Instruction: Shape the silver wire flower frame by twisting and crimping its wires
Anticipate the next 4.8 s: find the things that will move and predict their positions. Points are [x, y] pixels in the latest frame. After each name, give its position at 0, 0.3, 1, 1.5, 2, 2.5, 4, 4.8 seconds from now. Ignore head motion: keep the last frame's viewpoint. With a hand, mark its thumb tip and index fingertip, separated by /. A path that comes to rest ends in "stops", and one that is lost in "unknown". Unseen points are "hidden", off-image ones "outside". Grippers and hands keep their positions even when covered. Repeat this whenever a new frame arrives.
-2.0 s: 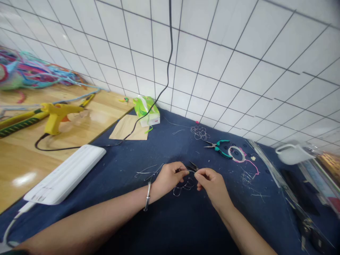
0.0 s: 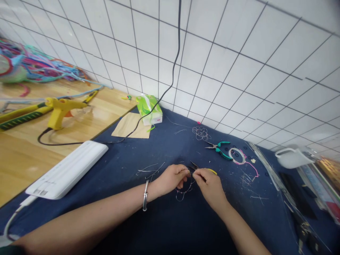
left hand: [190, 171]/[189, 178] [190, 171]/[188, 180] [190, 172]/[189, 179] [191, 171]/[191, 178] [190, 170]/[192, 176] [190, 170]/[192, 175] [191, 170]/[190, 178] [192, 171]/[194, 170]
right hand: [197, 175]/[194, 178] [197, 175]/[192, 176] [197, 176]/[194, 177] [197, 174]/[193, 174] [196, 174]/[193, 174] [196, 174]/[192, 174] [198, 190]/[192, 182] [197, 182]/[196, 177]

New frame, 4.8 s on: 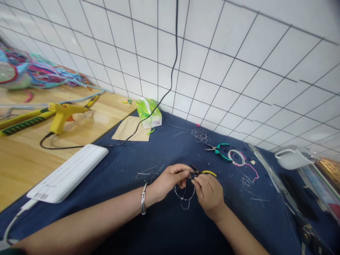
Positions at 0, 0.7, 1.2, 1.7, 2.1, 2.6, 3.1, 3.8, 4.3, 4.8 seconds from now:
left hand: [190, 172]/[193, 172] [191, 173]/[195, 173] [191, 174]/[195, 174] [191, 174]/[195, 174] [191, 177]/[195, 180] [192, 177]/[192, 178] [191, 177]/[190, 178] [191, 179]/[189, 179] stops

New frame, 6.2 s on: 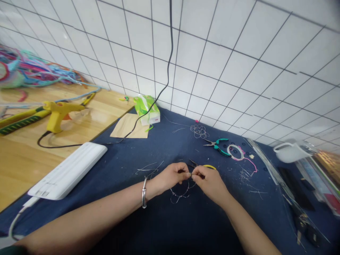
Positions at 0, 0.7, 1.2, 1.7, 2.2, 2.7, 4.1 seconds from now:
left hand: [190, 175]/[189, 177] [189, 174]/[189, 177] [189, 172]/[188, 175] [189, 173]/[187, 172] [190, 169]/[188, 171] [188, 169]/[188, 171] [185, 170]/[185, 170]
right hand: [196, 176]/[195, 178] [192, 175]/[191, 176] [190, 175]/[190, 177] [191, 174]/[190, 176] [191, 173]/[191, 176] [191, 173]/[192, 175] [190, 179]/[188, 182]

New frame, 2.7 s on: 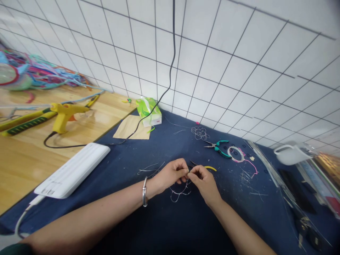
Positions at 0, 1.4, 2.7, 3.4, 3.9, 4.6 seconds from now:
silver wire flower frame: [180, 186] [181, 185] [176, 174] [177, 170] [181, 170] [182, 171]
yellow-handled pliers: [200, 166] [200, 166] [200, 161] [193, 165] stops
left hand: [189, 170]/[188, 172] [186, 170]/[186, 171] [184, 160]/[182, 162] [182, 156]/[179, 158] [184, 157]/[182, 158] [183, 158]/[182, 160]
right hand: [191, 173]/[192, 176] [191, 180]/[189, 183] [203, 165]/[205, 164] [196, 172]/[196, 162] [196, 171]/[196, 161] [197, 171]/[196, 165]

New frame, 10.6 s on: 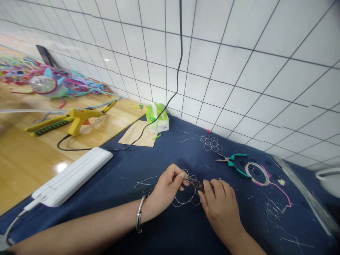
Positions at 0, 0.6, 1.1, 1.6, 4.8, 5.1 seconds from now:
silver wire flower frame: [185, 191] [186, 190] [183, 185] [181, 187] hidden [174, 177]
yellow-handled pliers: [199, 186] [198, 184] [195, 179] [194, 181] [184, 173] [185, 173]
right hand: [203, 193]/[204, 182] [202, 192]/[203, 181] [200, 186]/[202, 177] [198, 190]/[200, 178] [189, 181]/[189, 169] [189, 181]/[190, 169]

